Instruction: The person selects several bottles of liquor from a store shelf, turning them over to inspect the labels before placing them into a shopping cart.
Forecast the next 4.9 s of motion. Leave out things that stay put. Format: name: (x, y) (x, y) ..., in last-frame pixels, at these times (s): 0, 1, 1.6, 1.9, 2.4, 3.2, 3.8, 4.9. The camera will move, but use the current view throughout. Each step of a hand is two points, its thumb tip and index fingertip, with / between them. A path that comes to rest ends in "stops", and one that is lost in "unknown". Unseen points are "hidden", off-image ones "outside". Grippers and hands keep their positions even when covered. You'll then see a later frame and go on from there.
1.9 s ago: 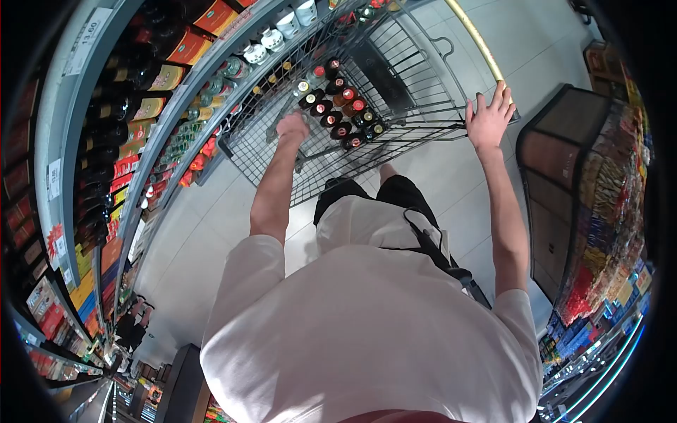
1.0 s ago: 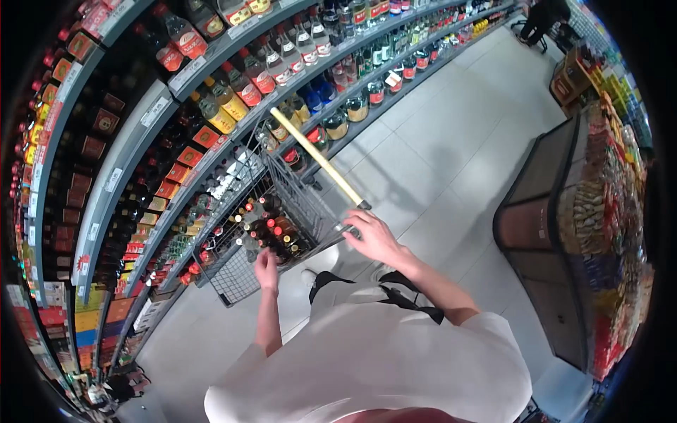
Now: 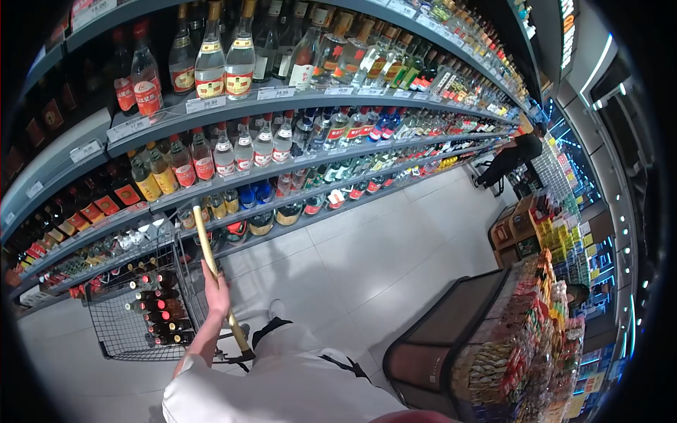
clear bottle with gold cap and red character: (330, 53) (330, 53) (328, 58) (334, 54) (358, 57) (375, 94) (356, 107) (316, 237)
left hand: (222, 274)/(204, 258) (222, 272)/(206, 265) (221, 275)/(214, 276) (221, 276)/(213, 276) (219, 275)/(211, 274) (219, 274)/(213, 275) (218, 275)/(211, 277) (335, 282)/(284, 241)
right hand: (355, 375)/(356, 373) (356, 79)/(358, 65) (337, 35)/(338, 31) (343, 38)/(343, 26) (363, 47)/(369, 39) (392, 67)/(396, 61) (363, 81)/(368, 72) (306, 202)/(300, 186)

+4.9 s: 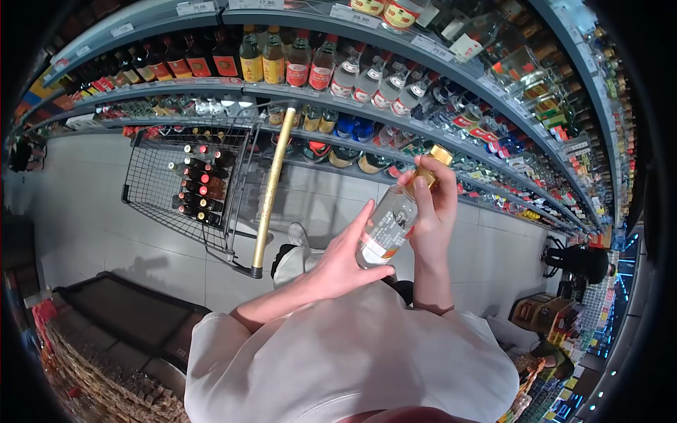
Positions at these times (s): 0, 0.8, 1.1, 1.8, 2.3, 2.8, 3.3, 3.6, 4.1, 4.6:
clear bottle with gold cap and red character: (398, 211) (426, 311) (416, 323) (271, 283) (147, 247) (128, 200) (168, 188) (171, 191) (176, 196) (178, 196)
left hand: (387, 268)/(367, 198) (419, 358)/(428, 318) (405, 368)/(416, 331) (197, 293)/(203, 256) (96, 243)/(102, 224) (94, 207)/(98, 199) (149, 186)/(149, 187) (160, 185)/(161, 183) (167, 186)/(167, 185) (168, 186)/(169, 184)
right hand: (417, 177)/(421, 157) (454, 329)/(438, 294) (432, 363)/(409, 311) (229, 312)/(240, 273) (138, 263)/(145, 227) (168, 207)/(177, 180) (247, 222)/(260, 200) stops

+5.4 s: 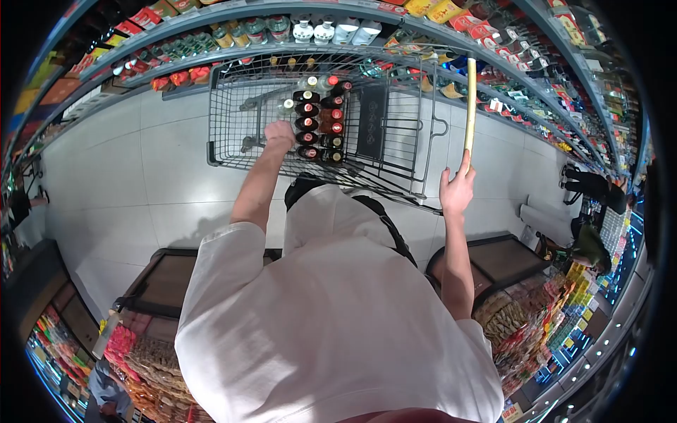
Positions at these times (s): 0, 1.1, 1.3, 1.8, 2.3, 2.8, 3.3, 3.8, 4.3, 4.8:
wire shopping cart with yellow handle: (327, 119) (332, 118) (331, 119) (329, 122) (333, 134) (356, 140) (397, 160) (405, 149) (441, 137) (456, 140)
clear bottle with gold cap and red character: (284, 141) (293, 151) stops
left hand: (286, 128)/(286, 128) (290, 159)/(282, 155) (291, 160)/(283, 159) (296, 167)/(285, 172) (303, 181)/(292, 185) (323, 194)/(311, 192) (487, 145)/(474, 121) (482, 137)/(479, 114) (494, 141)/(493, 122) (496, 147)/(493, 133)
right hand: (449, 167)/(469, 148) (452, 169)/(473, 149) (453, 170)/(473, 150) (454, 176)/(472, 156) (462, 182)/(478, 163) (470, 194)/(484, 174) (487, 228)/(484, 205) (475, 243)/(474, 240) (503, 203)/(501, 201) (528, 147)/(526, 144)

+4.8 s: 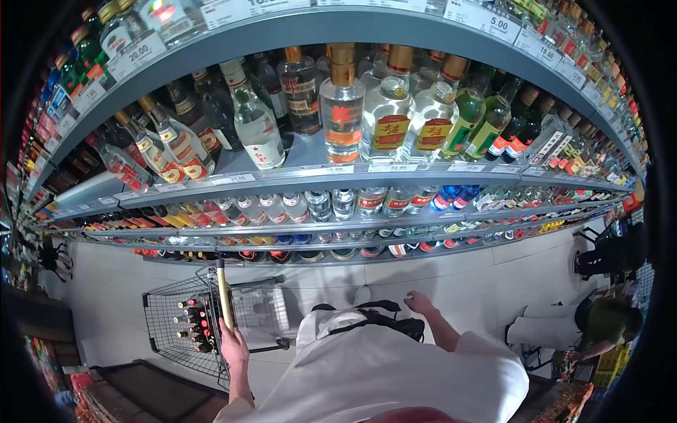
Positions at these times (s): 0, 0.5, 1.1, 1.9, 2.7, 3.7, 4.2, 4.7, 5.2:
wire shopping cart with yellow handle: (193, 323) (200, 328) (201, 325) (202, 325) (202, 325) (207, 330) stops
clear bottle with gold cap and yellow-red label: (435, 114) (435, 114) (432, 117) (443, 120) (493, 155) (403, 249) (369, 291) (264, 394) (254, 422)
left hand: (235, 328)/(218, 316) (246, 326)/(236, 322) (248, 327)/(237, 321) (249, 329)/(236, 322) (250, 328)/(232, 319) (412, 294)/(397, 255) (382, 329)/(364, 293) outside/(262, 400) outside
right hand: (403, 298)/(407, 293) (464, 157)/(472, 131) (434, 88)/(460, 60) (435, 101)/(454, 88) (522, 140)/(526, 117) (405, 232)/(401, 209) (380, 275)/(364, 258) (276, 421)/(267, 399) outside/(254, 417)

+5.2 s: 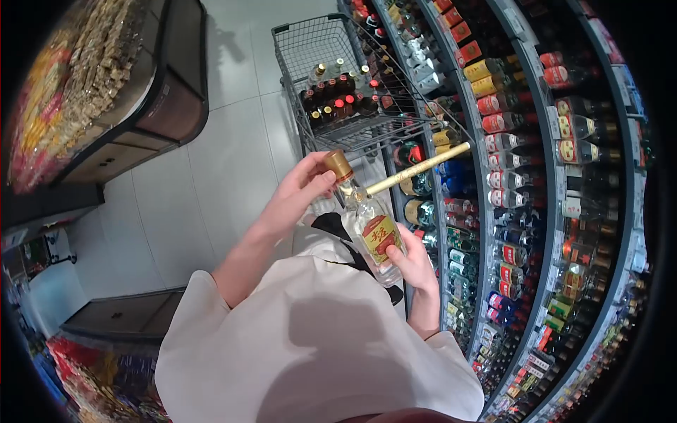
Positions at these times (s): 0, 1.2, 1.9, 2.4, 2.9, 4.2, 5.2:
clear bottle with gold cap and yellow-red label: (368, 222) (372, 52) (349, 47) (357, 64) (355, 68) (350, 64) (350, 64)
left hand: (334, 174)/(340, 162) (348, 35)/(344, 43) (351, 45)/(344, 43) (364, 60)/(359, 61) (363, 66)/(360, 68) (359, 64)/(352, 62) (423, 175)/(439, 160)
right hand: (384, 245)/(381, 222) (401, 184)/(418, 193) (384, 178)/(385, 186) (383, 183)/(384, 191) (381, 188)/(381, 195) (381, 185)/(384, 194) (375, 206)/(365, 205)

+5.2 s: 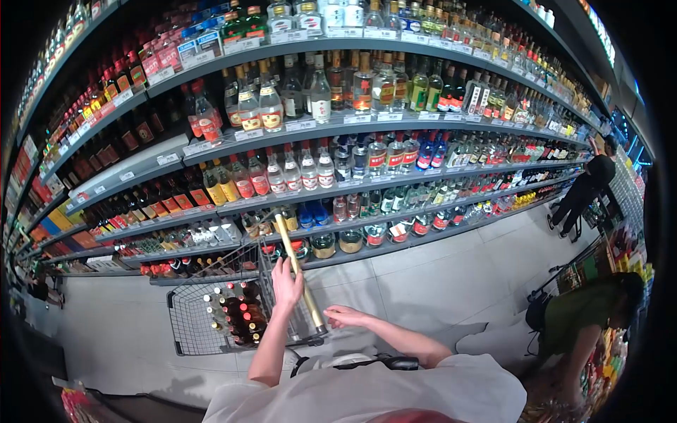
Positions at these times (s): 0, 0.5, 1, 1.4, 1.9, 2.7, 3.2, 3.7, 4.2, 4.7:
wire shopping cart with yellow handle: (235, 307) (245, 307) (249, 293) (242, 281) (246, 271) (250, 270) (252, 269) (253, 275) (240, 288) (232, 304)
left hand: (298, 272)/(286, 257) (310, 276)/(291, 254) (310, 275)/(291, 252) (298, 240)/(279, 226) (297, 227)/(277, 215) (293, 225)/(284, 222) (294, 224)/(284, 221) (292, 226)/(282, 223) (288, 230)/(279, 228) (291, 238)/(280, 235)
right hand: (326, 309)/(327, 313) (436, 367)/(436, 369) (428, 324)/(428, 327) (424, 288)/(427, 290) (404, 189)/(405, 186) (383, 76)/(388, 70) (384, 82)/(390, 71) (387, 99)/(395, 85) (377, 103)/(394, 88) (371, 104)/(391, 88)

